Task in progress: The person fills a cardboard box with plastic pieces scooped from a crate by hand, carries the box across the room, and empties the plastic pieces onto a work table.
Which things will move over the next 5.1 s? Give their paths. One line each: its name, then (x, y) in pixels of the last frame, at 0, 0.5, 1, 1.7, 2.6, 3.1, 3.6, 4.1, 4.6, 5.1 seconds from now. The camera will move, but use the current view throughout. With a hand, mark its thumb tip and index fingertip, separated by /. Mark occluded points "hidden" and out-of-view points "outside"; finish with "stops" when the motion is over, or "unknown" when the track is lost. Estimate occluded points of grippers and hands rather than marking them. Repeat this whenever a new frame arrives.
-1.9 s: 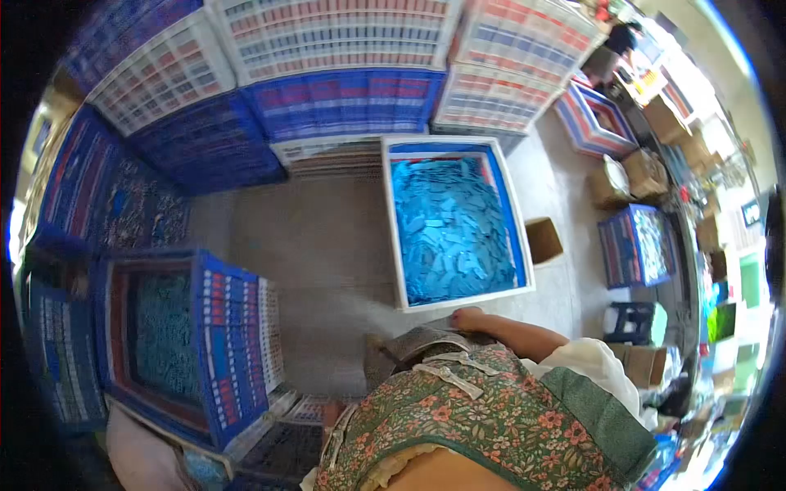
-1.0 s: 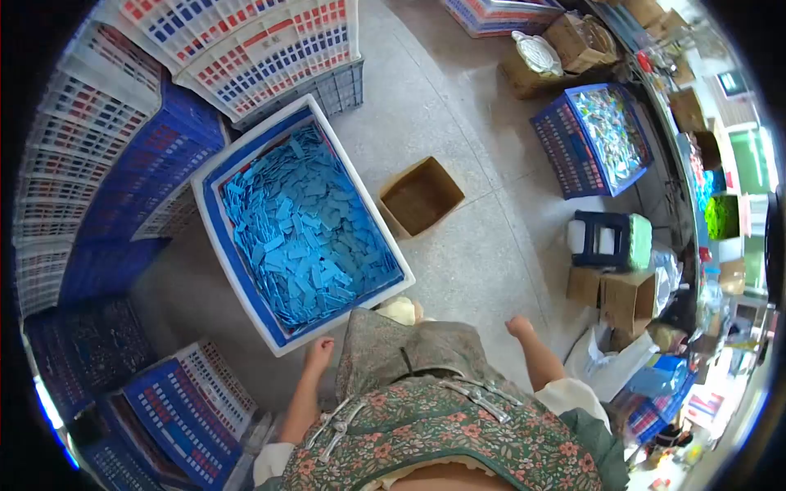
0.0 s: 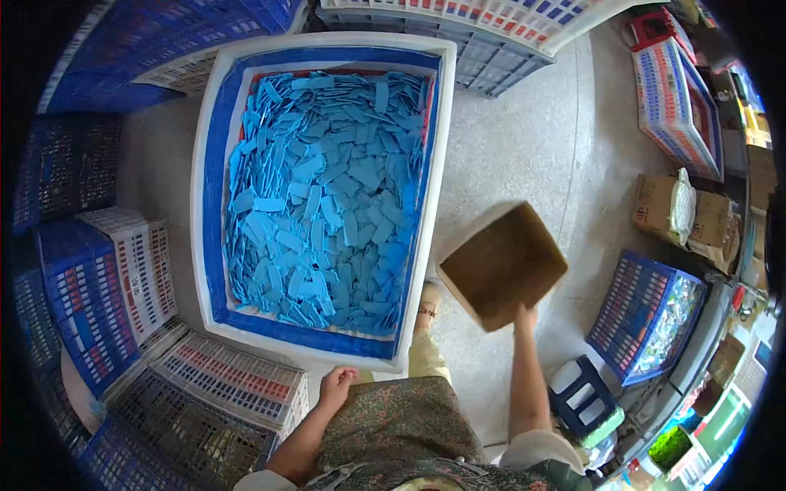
open brown cardboard box: (502, 266) (483, 213) (466, 214) stops
bunch of blue plastic pieces: hidden hidden hidden hidden (306, 198) (292, 195) (294, 197) (309, 206) (503, 219) (454, 189)
left hand: (350, 373)/(354, 373) (349, 377)/(353, 376) (271, 292)/(258, 288) (276, 218)/(253, 214) (282, 200)/(268, 197) (283, 194)/(270, 194) (290, 201)/(281, 193) (309, 226)/(285, 197) (505, 230)/(489, 197) (355, 257)/(350, 250)
right hand: (519, 300)/(521, 299) (510, 233)/(514, 239) (423, 209)/(438, 191) (358, 192)/(388, 180) (319, 202)/(341, 187) (299, 196)/(302, 198) (295, 210)/(299, 203) (315, 247)/(327, 194) (501, 247)/(503, 232) (429, 233)/(436, 219)

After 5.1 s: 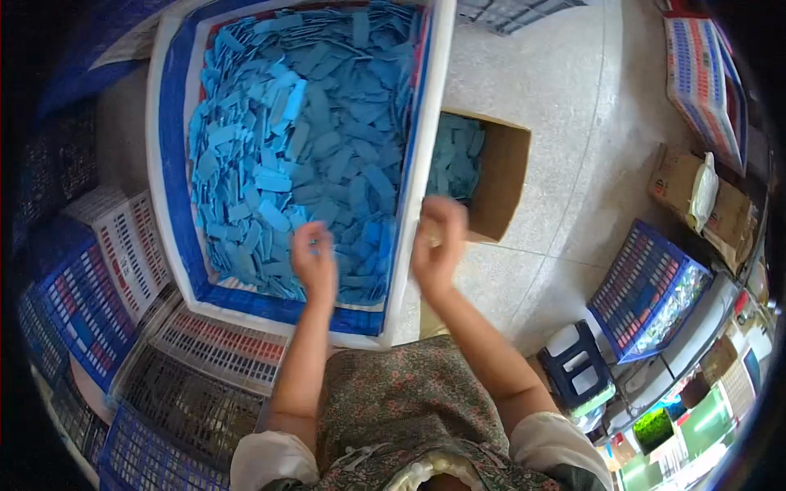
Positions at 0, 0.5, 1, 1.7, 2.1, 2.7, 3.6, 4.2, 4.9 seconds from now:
bunch of blue plastic pieces: hidden hidden (266, 244) (244, 243) (226, 248) (491, 173) hidden hidden hidden
bunch of blue plastic pieces: hidden hidden hidden hidden hidden hidden (319, 272) (325, 280) (338, 281)
left hand: (329, 239)/(322, 230) (242, 249)/(234, 262) (245, 250)/(237, 256) (240, 256)/(239, 251) (224, 266)/(209, 252) (484, 219)/(460, 176) (292, 270)/(277, 269) (295, 273)/(283, 277) (303, 291)/(336, 287)
right hand: (418, 217)/(429, 198) (290, 212)/(306, 177) (256, 249)/(292, 219) (229, 259)/(252, 250) (227, 269)/(240, 265) (490, 203)/(498, 193) (326, 242)/(352, 207) (326, 255)/(353, 221) (333, 260)/(351, 244)

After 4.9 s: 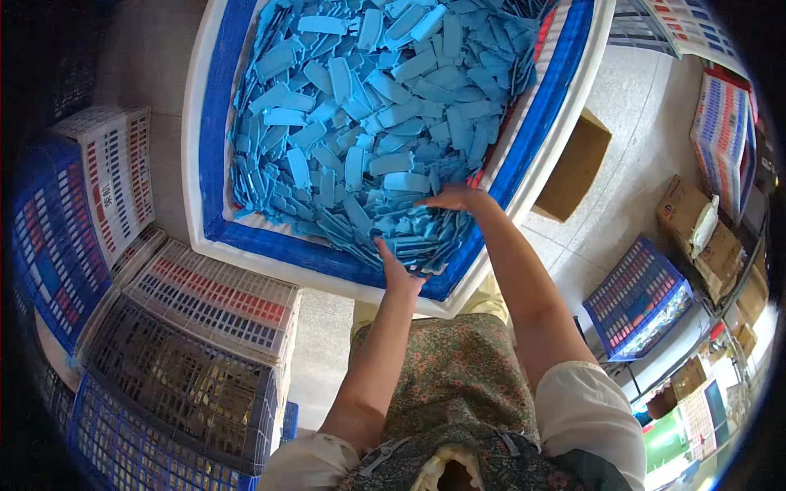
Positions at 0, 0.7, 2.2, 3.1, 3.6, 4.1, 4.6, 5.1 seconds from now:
bunch of blue plastic pieces: (415, 233) (413, 230) (631, 238) hidden hidden hidden hidden hidden
left hand: (372, 239)/(400, 241) (373, 239)/(408, 225) (612, 240)/(595, 199) (312, 186)/(289, 188) (248, 143)/(236, 145) (252, 160)/(244, 154) (258, 171)/(245, 165) (241, 164)/(243, 161)
right hand: (416, 207)/(426, 195) (408, 222)/(419, 209) (611, 273)/(633, 243) (452, 180)/(465, 174) (408, 148)/(455, 138) (345, 168)/(364, 145) (288, 167)/(318, 150) (264, 180)/(282, 148)

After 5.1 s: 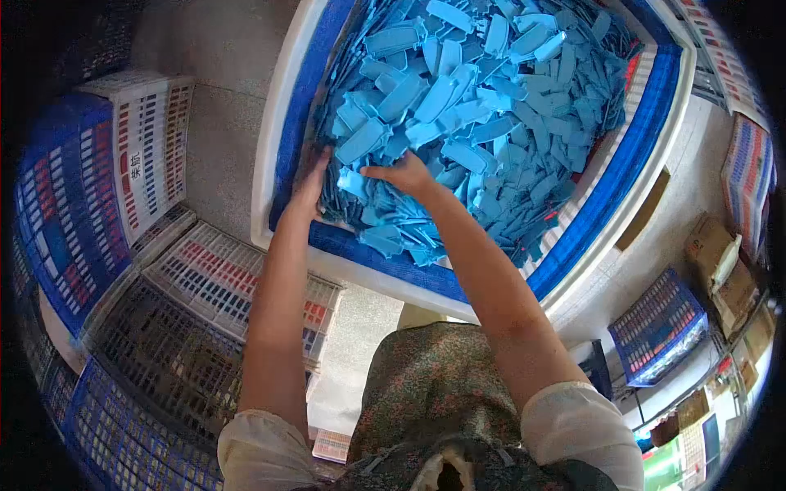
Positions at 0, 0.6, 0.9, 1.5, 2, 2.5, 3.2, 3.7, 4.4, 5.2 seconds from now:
bunch of blue plastic pieces: (352, 178) (350, 170) (353, 165) (375, 165) (611, 183) (707, 269) hidden hidden hidden hidden
left hand: (325, 151)/(321, 148) (332, 154)/(322, 144) (345, 149)/(332, 142) (333, 193)/(337, 169) (567, 220)/(495, 133) (710, 279)/(708, 233) (617, 249)/(615, 234) (629, 204)/(628, 172) (629, 201)/(628, 170) (358, 186)/(329, 183)
right hand: (362, 175)/(378, 141) (351, 163)/(364, 142) (356, 148)/(362, 142) (372, 207)/(373, 156) (650, 308)/(630, 166) (701, 284)/(689, 257) (643, 230)/(650, 221) (629, 207)/(637, 210) (648, 218)/(656, 212) (462, 202)/(506, 192)

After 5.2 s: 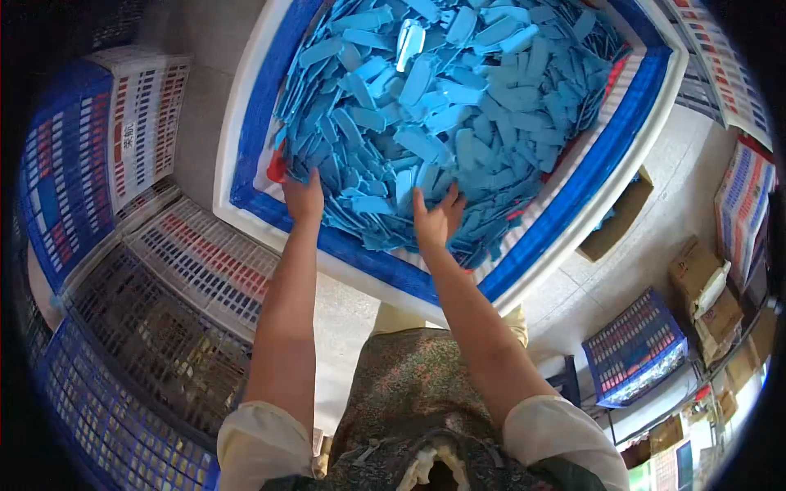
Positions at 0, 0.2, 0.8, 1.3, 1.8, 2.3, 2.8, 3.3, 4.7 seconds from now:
bunch of blue plastic pieces: hidden hidden (372, 205) (357, 200) (350, 194) (326, 191) (365, 218) (689, 290) hidden
left hand: (317, 168)/(292, 163) (330, 165)/(306, 164) (340, 177)/(329, 188) (313, 171)/(347, 172) (311, 165)/(343, 162) (287, 175)/(320, 169) (289, 193)/(333, 176) (701, 282)/(674, 222) (640, 238)/(658, 218)
right hand: (415, 191)/(465, 184) (405, 201)/(449, 188) (387, 212)/(412, 190) (368, 207)/(379, 188) (350, 198)/(356, 190) (333, 232)/(341, 219) (369, 291)/(380, 196) (649, 324)/(675, 293) (625, 275)/(639, 267)

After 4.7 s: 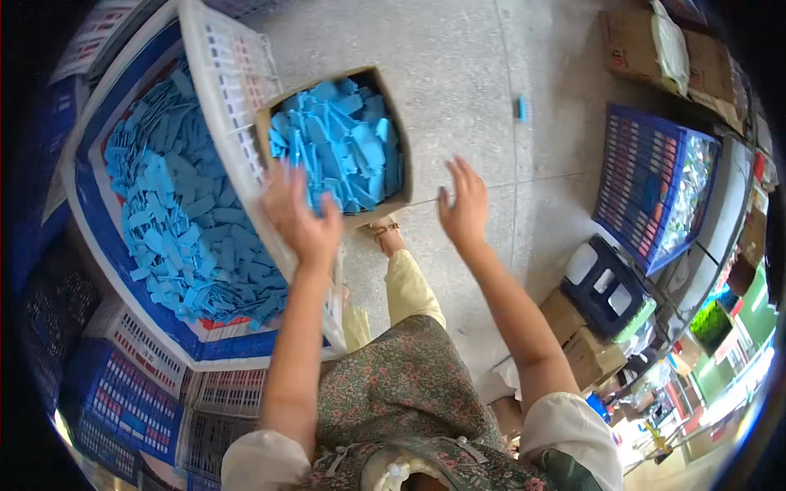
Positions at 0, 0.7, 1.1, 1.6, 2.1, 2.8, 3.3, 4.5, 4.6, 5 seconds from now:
bunch of blue plastic pieces: hidden hidden hidden hidden hidden (155, 246) (143, 257) (211, 311) (234, 310) (335, 188)
left hand: (324, 189)/(288, 166) (250, 214)/(235, 212) (263, 208)/(246, 206) (282, 213)/(266, 201) (173, 302)/(173, 309) (153, 276)/(169, 275) (137, 273)/(153, 269) (237, 380)/(200, 329) (270, 383)/(217, 323) (337, 197)/(300, 175)
right hand: (445, 186)/(453, 159) (511, 106)/(523, 111) (385, 119)/(382, 98) (213, 226)/(206, 208) (150, 215)/(138, 188) (142, 229)/(138, 198) (143, 264)/(148, 247) (253, 352)/(248, 305) (281, 365)/(266, 306) (374, 174)/(356, 170)

